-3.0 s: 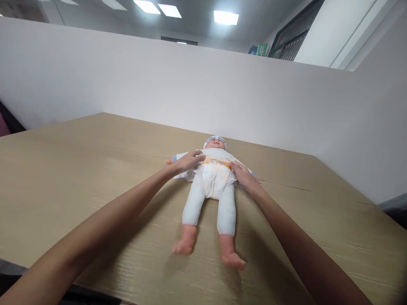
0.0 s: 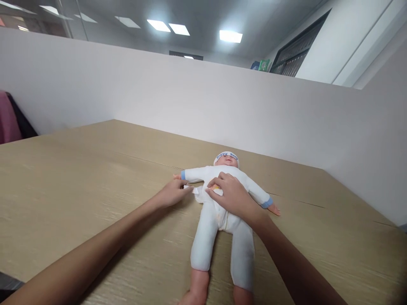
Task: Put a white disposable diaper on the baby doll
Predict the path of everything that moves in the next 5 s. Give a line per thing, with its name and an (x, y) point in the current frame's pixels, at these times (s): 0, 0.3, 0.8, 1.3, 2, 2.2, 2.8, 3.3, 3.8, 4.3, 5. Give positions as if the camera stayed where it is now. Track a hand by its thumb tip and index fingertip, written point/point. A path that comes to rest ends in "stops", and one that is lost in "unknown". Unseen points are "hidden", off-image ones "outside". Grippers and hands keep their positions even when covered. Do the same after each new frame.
baby doll in white outfit: (224, 191) (224, 191) (224, 191) (224, 191) (224, 191) (224, 191) (224, 191) (224, 191) (224, 191) (225, 188) (267, 248)
white disposable diaper: (221, 212) (222, 211) (224, 209) (228, 203) (226, 206) (226, 208) (225, 208) (224, 207) (225, 209) (224, 209) outside
left hand: (193, 185)/(185, 193) (216, 179)/(210, 189) (214, 179)/(211, 181) (217, 211)/(217, 213) (223, 227)/(209, 227) (221, 226)/(215, 225) (217, 220)/(207, 209) (223, 217)/(218, 214) (214, 215)/(213, 215) (202, 181)/(197, 170) (202, 232)/(184, 223)
right hand: (209, 188)/(209, 189) (209, 189)/(209, 173) (218, 180)/(213, 172) (235, 219)/(228, 218) (229, 232)/(230, 235) (228, 236)/(227, 231) (234, 226)/(242, 222) (232, 225)/(235, 232) (240, 230)/(239, 226) (249, 193)/(252, 182) (271, 220)/(261, 203)

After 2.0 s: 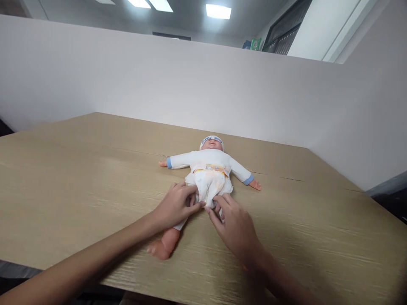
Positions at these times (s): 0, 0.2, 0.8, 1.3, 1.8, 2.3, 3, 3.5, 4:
baby doll in white outfit: (210, 168) (210, 168) (210, 168) (210, 168) (210, 168) (210, 170) (235, 212) hidden outside
white disposable diaper: (209, 186) (210, 187) (209, 187) (209, 187) (210, 189) (211, 189) (258, 258) outside outside
left hand: (206, 203)/(193, 204) (204, 202)/(198, 202) (200, 198)/(191, 189) (205, 194)/(202, 193) (196, 193)/(197, 194) (188, 166)/(185, 156) (179, 205)/(165, 200) unknown
right hand: (211, 207)/(213, 210) (210, 211)/(210, 206) (216, 202)/(223, 198) (213, 201)/(217, 207) (220, 204)/(221, 202) (234, 173)/(236, 163) (246, 192)/(240, 179) outside outside

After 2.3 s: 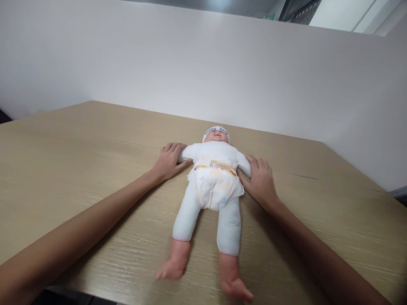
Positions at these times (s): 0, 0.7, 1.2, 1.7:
baby doll in white outfit: (214, 165) (247, 224) hidden hidden
white disposable diaper: (215, 186) (273, 278) outside outside
left hand: (190, 160)/(186, 149) (177, 212)/(161, 203) unknown
right hand: (241, 170)/(245, 158) (259, 195)/(251, 178) outside outside

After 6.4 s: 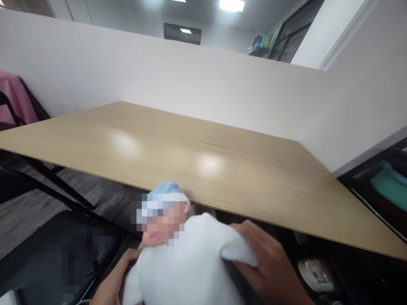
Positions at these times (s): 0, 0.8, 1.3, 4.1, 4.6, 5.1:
baby doll in white outfit: (191, 271) (214, 164) (214, 143) stops
white disposable diaper: (205, 216) (205, 216) hidden (207, 217) (203, 217) (205, 204)
right hand: (227, 246)/(224, 235) (236, 166)/(240, 167) (232, 149)/(236, 149) (217, 237)/(228, 227) (198, 210)/(202, 190) (201, 211)/(202, 190)

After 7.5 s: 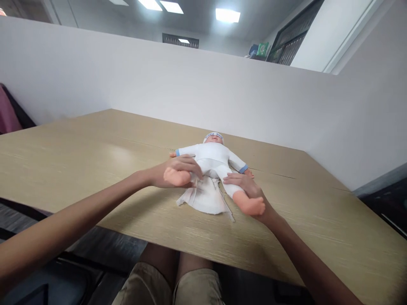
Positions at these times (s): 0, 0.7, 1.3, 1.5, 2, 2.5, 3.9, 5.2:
white disposable diaper: (205, 197) (205, 197) (210, 184) (213, 169) (212, 172) (212, 173) (211, 178) (204, 172)
left hand: (196, 187)/(203, 181) (182, 192)/(194, 197) (198, 177)/(196, 178) (204, 154)/(201, 156) (207, 152)/(203, 156) (202, 148)/(198, 153) (224, 172)/(225, 162) (190, 157)/(187, 164)
right hand: (235, 185)/(224, 178) (233, 200)/(221, 194) (226, 186)/(221, 186) (227, 160)/(225, 165) (224, 157)/(221, 160) (237, 171)/(238, 172) (223, 160)/(225, 163) (198, 164)/(198, 155)

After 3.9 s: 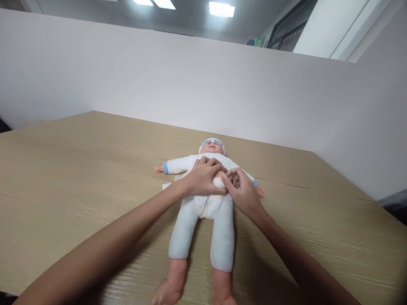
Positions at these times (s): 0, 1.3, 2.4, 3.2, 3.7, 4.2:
white disposable diaper: (209, 202) (198, 193) (203, 194) (209, 194) stops
left hand: (225, 190)/(225, 175) (180, 171)/(177, 181) (191, 169)/(188, 166) (204, 210)/(192, 208) (201, 209)/(197, 208) (199, 204)/(187, 194)
right hand: (223, 175)/(225, 178) (191, 180)/(192, 167) (212, 171)/(200, 161) (212, 214)/(212, 212) (210, 217)/(210, 213) (217, 208)/(225, 206)

